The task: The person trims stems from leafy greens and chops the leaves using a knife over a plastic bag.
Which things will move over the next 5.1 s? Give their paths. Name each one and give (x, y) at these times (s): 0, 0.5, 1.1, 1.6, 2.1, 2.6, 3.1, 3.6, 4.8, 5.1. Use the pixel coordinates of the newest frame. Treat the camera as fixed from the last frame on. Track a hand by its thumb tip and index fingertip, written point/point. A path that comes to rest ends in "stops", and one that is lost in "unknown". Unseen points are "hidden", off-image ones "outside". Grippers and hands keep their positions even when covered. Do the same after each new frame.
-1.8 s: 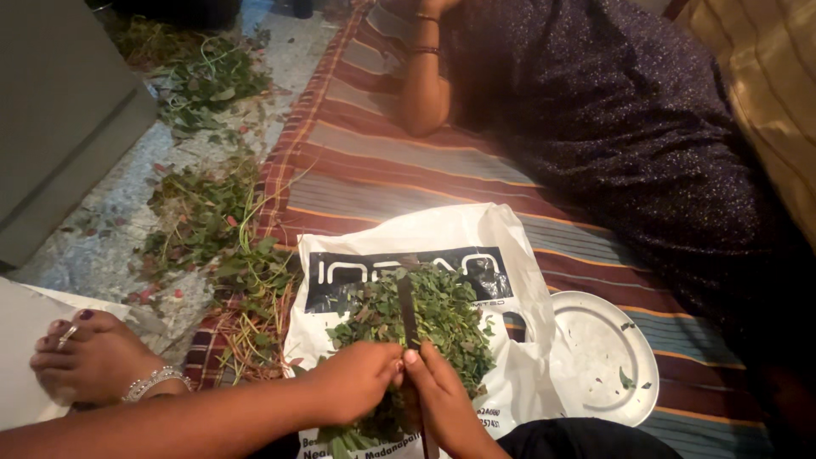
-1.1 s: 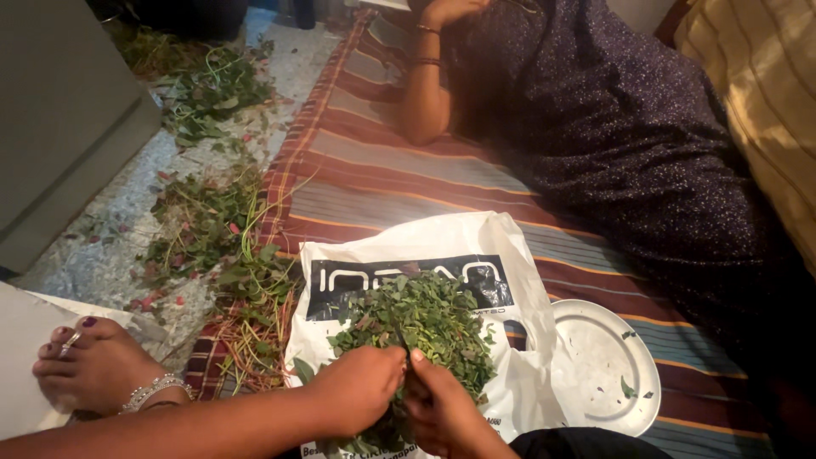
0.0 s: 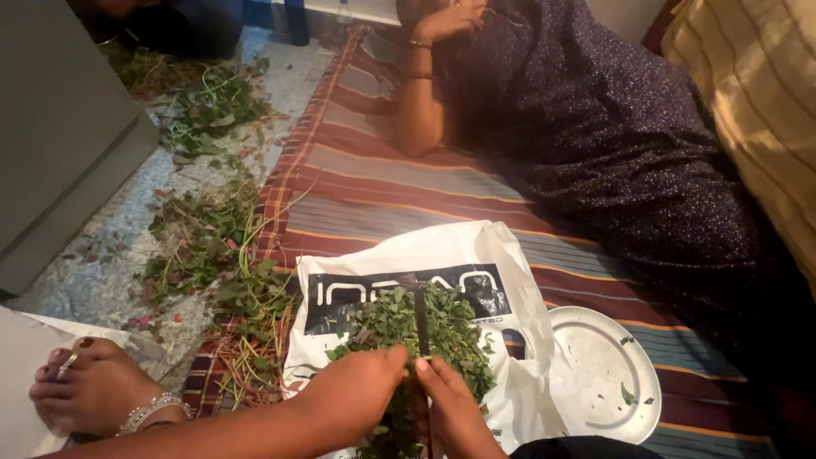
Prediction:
dark-bladed knife: (422, 342) (419, 340) (402, 358) (407, 344) (412, 343) (410, 356) (405, 342) (418, 336) (414, 345) (406, 351)
left hand: (397, 377)/(390, 371) (398, 369)/(389, 369) (393, 374)/(383, 374) (398, 375)/(390, 372) (400, 374)/(391, 368) (395, 372)/(386, 379) (399, 370)/(386, 376) (399, 374)/(389, 374) (400, 378)/(397, 392) (405, 380)/(396, 403)
right hand: (419, 362)/(415, 378) (414, 370)/(401, 367) (414, 370)/(414, 394) (407, 373)/(401, 372) (417, 373)/(405, 382) (423, 370)/(419, 399) (405, 381)/(401, 381) (417, 369)/(417, 368) (408, 384)/(406, 376) (412, 381)/(402, 383)

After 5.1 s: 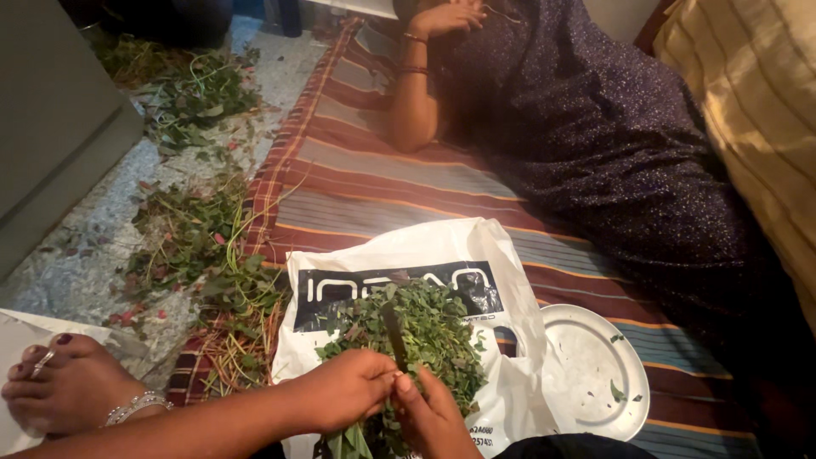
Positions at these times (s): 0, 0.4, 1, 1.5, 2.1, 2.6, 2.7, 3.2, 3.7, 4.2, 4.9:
left hand: (397, 379)/(387, 402) (398, 376)/(387, 402) (390, 374)/(385, 378) (386, 379)/(382, 382) (393, 390)/(389, 412) (394, 398)/(381, 402) (394, 396)/(382, 402) (392, 382)/(383, 388) stops
right hand: (404, 380)/(394, 382) (410, 375)/(394, 389) (406, 371)/(403, 378) (409, 368)/(397, 395) (405, 377)/(393, 399) (413, 367)/(410, 389) (416, 363)/(410, 384) (410, 367)/(400, 383) (417, 359)/(423, 402) (410, 369)/(406, 395) (408, 370)/(397, 382)

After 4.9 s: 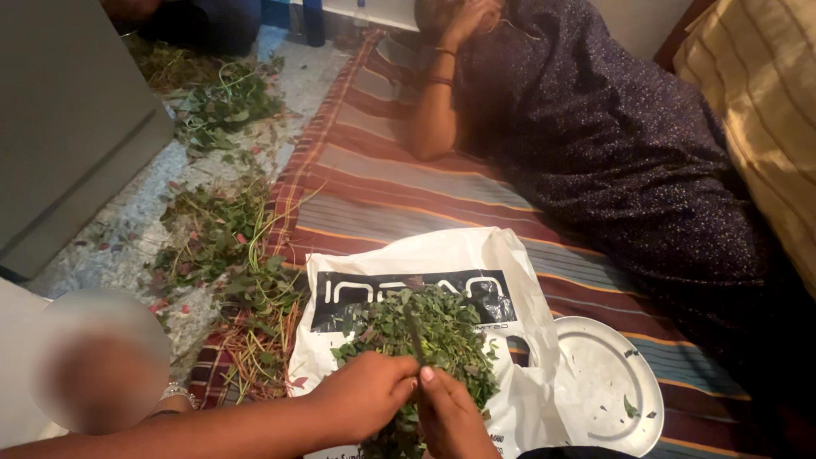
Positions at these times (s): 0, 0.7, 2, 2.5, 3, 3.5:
dark-bladed knife: (417, 349) (407, 358) (417, 356) (414, 346) (435, 344) (442, 347)
bunch of leafy greens: (395, 418) (390, 416) (397, 419) (390, 402) (407, 406) (409, 418)
left hand: (413, 382)/(407, 385) (407, 388)/(402, 386) (416, 381)/(407, 377) (403, 365)/(402, 363) (426, 374)/(418, 374) (402, 392)/(408, 381)
right hand: (426, 372)/(416, 384) (424, 373)/(430, 414) (424, 379)/(407, 386) (410, 385)/(414, 368) (433, 377)/(422, 377) (434, 376)/(434, 367)

